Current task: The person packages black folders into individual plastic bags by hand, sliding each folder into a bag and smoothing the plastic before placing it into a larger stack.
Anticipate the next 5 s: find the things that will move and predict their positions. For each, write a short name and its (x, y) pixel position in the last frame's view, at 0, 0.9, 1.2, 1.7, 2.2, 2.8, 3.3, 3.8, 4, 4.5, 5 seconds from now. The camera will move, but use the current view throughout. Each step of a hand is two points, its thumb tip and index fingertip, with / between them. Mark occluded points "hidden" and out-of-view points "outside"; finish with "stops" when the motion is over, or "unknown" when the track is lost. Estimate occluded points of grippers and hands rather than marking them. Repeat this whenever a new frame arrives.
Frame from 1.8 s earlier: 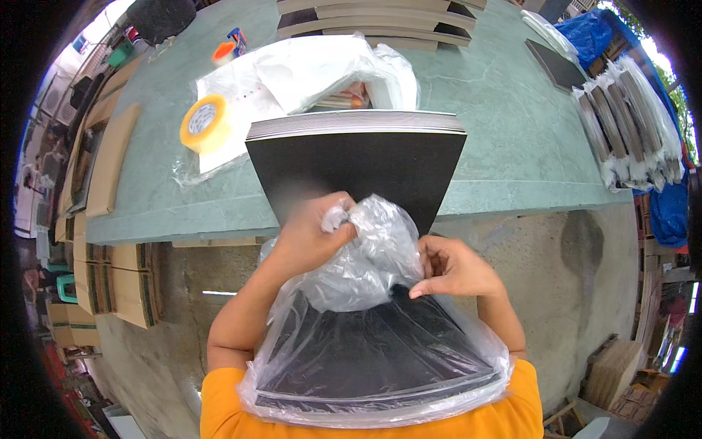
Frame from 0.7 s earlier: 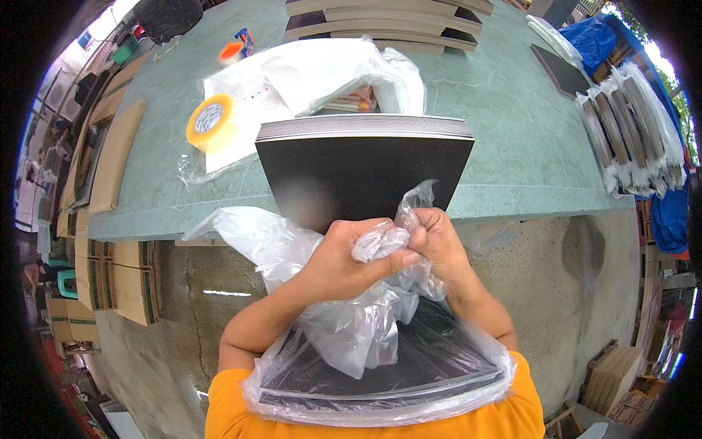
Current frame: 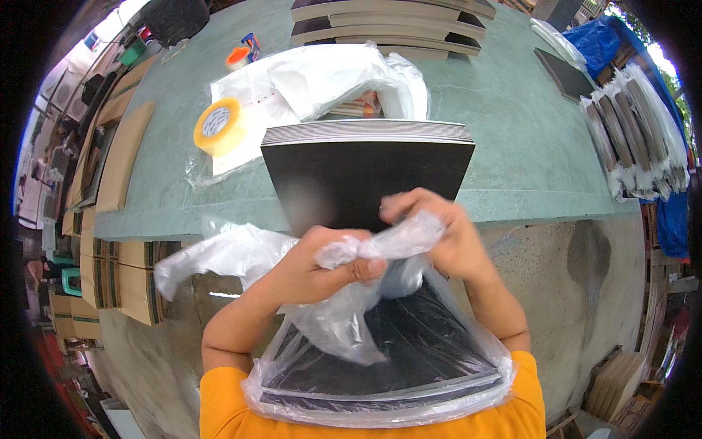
bunch of clear plastic bags: (324, 274) (330, 269) (286, 217) (285, 230) (259, 285) (264, 272) (354, 269) (382, 261) (387, 255) (378, 256) (310, 246)
black and white folder: (367, 187) (367, 187) (367, 187) (363, 239) (374, 283) (378, 337) stops
left hand: (383, 262)/(380, 267) (304, 312)/(292, 298) (217, 183)/(210, 148) (256, 220)/(264, 183) (297, 270)/(296, 268) (350, 291)/(352, 283) (365, 204)/(362, 214) (383, 248)/(380, 225) (366, 249)/(373, 236) (378, 241)/(371, 236) (394, 281)/(385, 246)
right hand: (410, 257)/(400, 229) (474, 204)/(471, 194) (448, 206)/(426, 169) (508, 232)/(507, 213) (428, 264)/(426, 258) (393, 310)/(378, 293) (393, 271)/(376, 253) (398, 250)/(389, 236) (422, 240)/(417, 232) (404, 243)/(409, 249) (432, 250)/(433, 238)

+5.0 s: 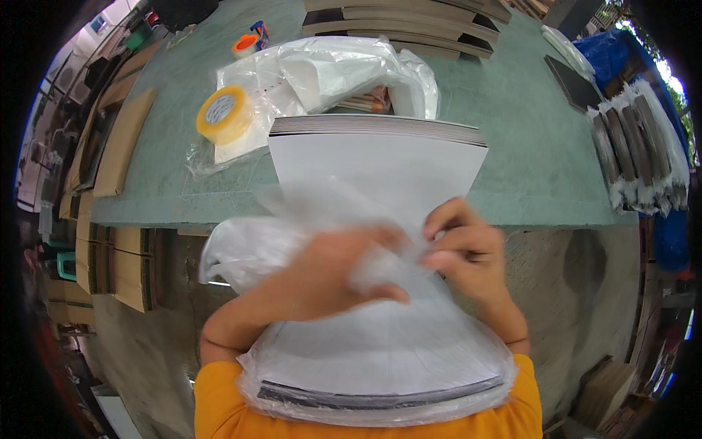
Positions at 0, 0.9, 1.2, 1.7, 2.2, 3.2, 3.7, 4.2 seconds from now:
bunch of clear plastic bags: (318, 241) (380, 269) (378, 260) (292, 204) (239, 261) (340, 256) (361, 249) (373, 248)
black and white folder: (378, 178) (378, 178) (378, 178) (364, 214) (375, 284) (373, 340) stops
left hand: (403, 283)/(396, 246) (323, 308)/(328, 298) (321, 302)/(315, 298) (256, 180)/(274, 138) (304, 268)/(309, 261) (390, 195)/(392, 204) (344, 165)/(346, 179) (368, 194)/(377, 190)
right hand: (446, 253)/(446, 241) (461, 276)/(459, 264) (509, 184)/(514, 166) (502, 205)/(493, 164) (437, 271)/(430, 267) (377, 257)/(372, 251) (405, 250)/(407, 250) (420, 244)/(410, 238)

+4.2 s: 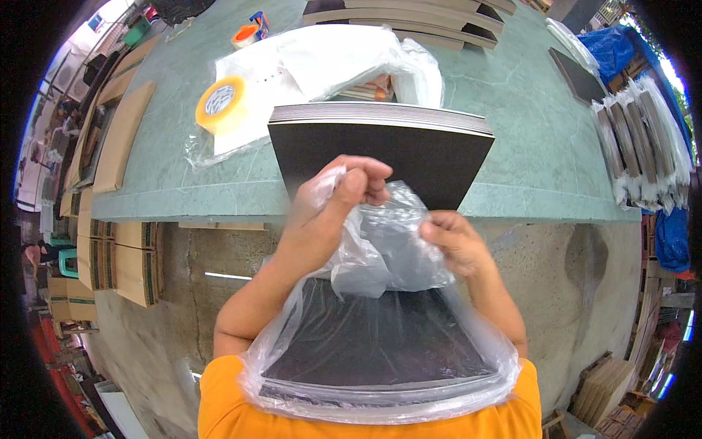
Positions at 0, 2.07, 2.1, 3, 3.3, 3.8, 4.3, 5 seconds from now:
bunch of clear plastic bags: (375, 239) (343, 231) (346, 234) (348, 253) (299, 209) (303, 207) (277, 249) (275, 260)
black and white folder: (382, 167) (382, 167) (382, 167) (382, 167) (382, 167) (373, 202) (378, 274) (376, 335)
left hand: (371, 185)/(379, 181) (403, 285)/(397, 266) (406, 268)/(399, 253) (300, 273)/(301, 268) (238, 148)/(231, 125) (247, 172)/(276, 123) (294, 249)/(299, 250) (352, 326)/(368, 319)
right hand: (424, 235)/(414, 229) (432, 262)/(435, 216) (427, 259)/(432, 207) (469, 272)/(458, 260) (469, 226)/(454, 196) (514, 179)/(498, 137) (449, 256)/(442, 255) (399, 323)/(380, 318)

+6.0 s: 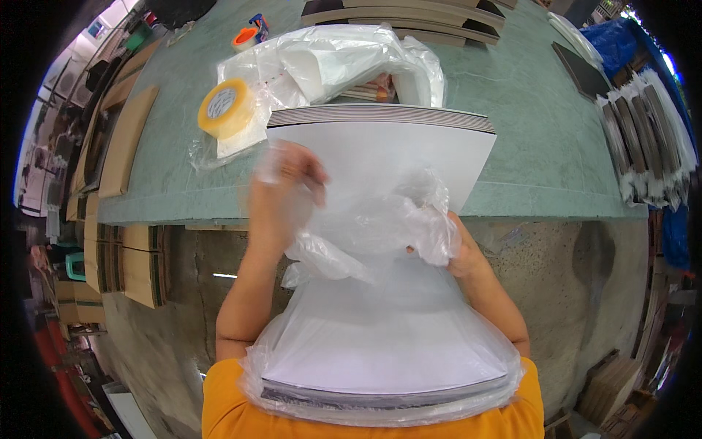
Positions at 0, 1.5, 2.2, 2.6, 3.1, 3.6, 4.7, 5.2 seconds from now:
bunch of clear plastic bags: (362, 228) (378, 237) (392, 230) (432, 272) (364, 256) (294, 214) (279, 262) (361, 236)
black and white folder: (381, 178) (381, 178) (381, 178) (381, 178) (381, 178) (366, 205) (381, 327) (380, 334)
left hand: (311, 152)/(329, 157) (412, 230)/(403, 231) (392, 256)/(403, 240) (330, 275)/(361, 258) (317, 292)/(313, 281) (249, 181)/(267, 137) (363, 307)/(369, 305) (371, 207)/(366, 167)
right hand: (431, 244)/(411, 215) (429, 207)/(426, 222) (430, 242)/(433, 196) (449, 265)/(449, 246) (466, 236)/(460, 218) (516, 194)/(510, 158) (400, 327)/(380, 304) (400, 253)/(394, 229)

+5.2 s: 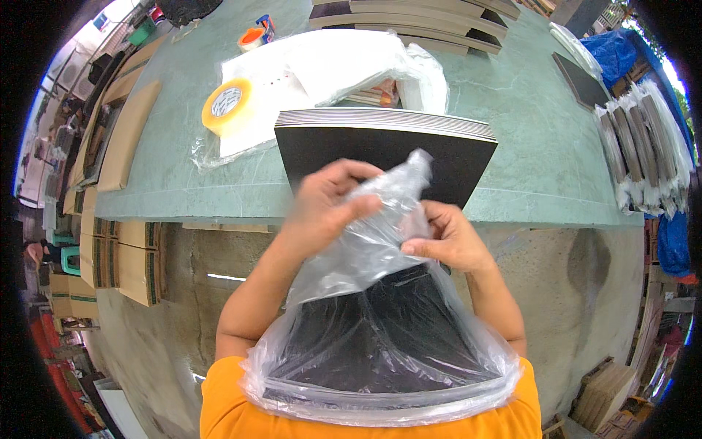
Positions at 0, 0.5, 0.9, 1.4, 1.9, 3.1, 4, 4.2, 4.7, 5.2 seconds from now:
bunch of clear plastic bags: (367, 236) (364, 230) (364, 223) (368, 220) (384, 205) (369, 247) (372, 251) (307, 199) (290, 222) (278, 249)
black and white folder: (386, 165) (386, 165) (386, 165) (386, 165) (386, 165) (386, 165) (386, 165) (386, 165) (373, 233) (389, 291)
left hand: (379, 207)/(375, 169) (364, 239)/(360, 186) (356, 227)/(354, 177) (380, 223)/(373, 214) (412, 249)/(397, 246) (394, 256)/(395, 246) (321, 298)/(315, 284) (238, 146)/(232, 127) (248, 193)/(268, 167) (305, 267)/(316, 257)
right hand: (405, 254)/(399, 230) (431, 224)/(415, 190) (410, 253)/(409, 248) (416, 232)/(415, 223) (425, 221)/(415, 221) (403, 285)/(407, 220) (490, 206)/(485, 196) (477, 209)/(465, 181) (521, 227)/(529, 208) (441, 266)/(443, 267)

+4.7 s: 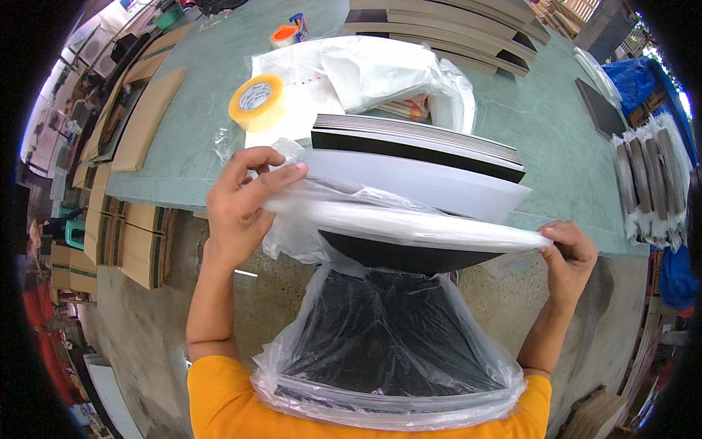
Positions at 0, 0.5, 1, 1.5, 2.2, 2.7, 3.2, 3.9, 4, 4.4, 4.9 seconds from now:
bunch of clear plastic bags: (318, 225) (293, 249) (296, 255) (325, 245) (402, 262) (410, 248) (362, 194) (407, 244) (452, 250) (484, 278) (449, 265)
black and white folder: (404, 244) (399, 300) (396, 318) (396, 342) stops
left hand: (276, 192)/(302, 168) (319, 270)/(330, 261) (299, 258)/(306, 246) (423, 256)/(426, 245) (410, 229)/(403, 207) (390, 234)/(378, 237) (425, 262)/(428, 235) (402, 206)/(411, 208) (412, 230)/(413, 239) (374, 292)/(401, 282) (341, 298)/(327, 289)
right hand: (536, 248)/(545, 231) (451, 280)/(453, 281) (475, 301)/(465, 300) (405, 278)/(407, 265) (428, 259)/(426, 246) (465, 227)/(459, 242) (437, 265)/(443, 225) (434, 315)/(437, 305) (503, 252)/(482, 236) (558, 302)/(509, 281) (505, 245)/(504, 225)

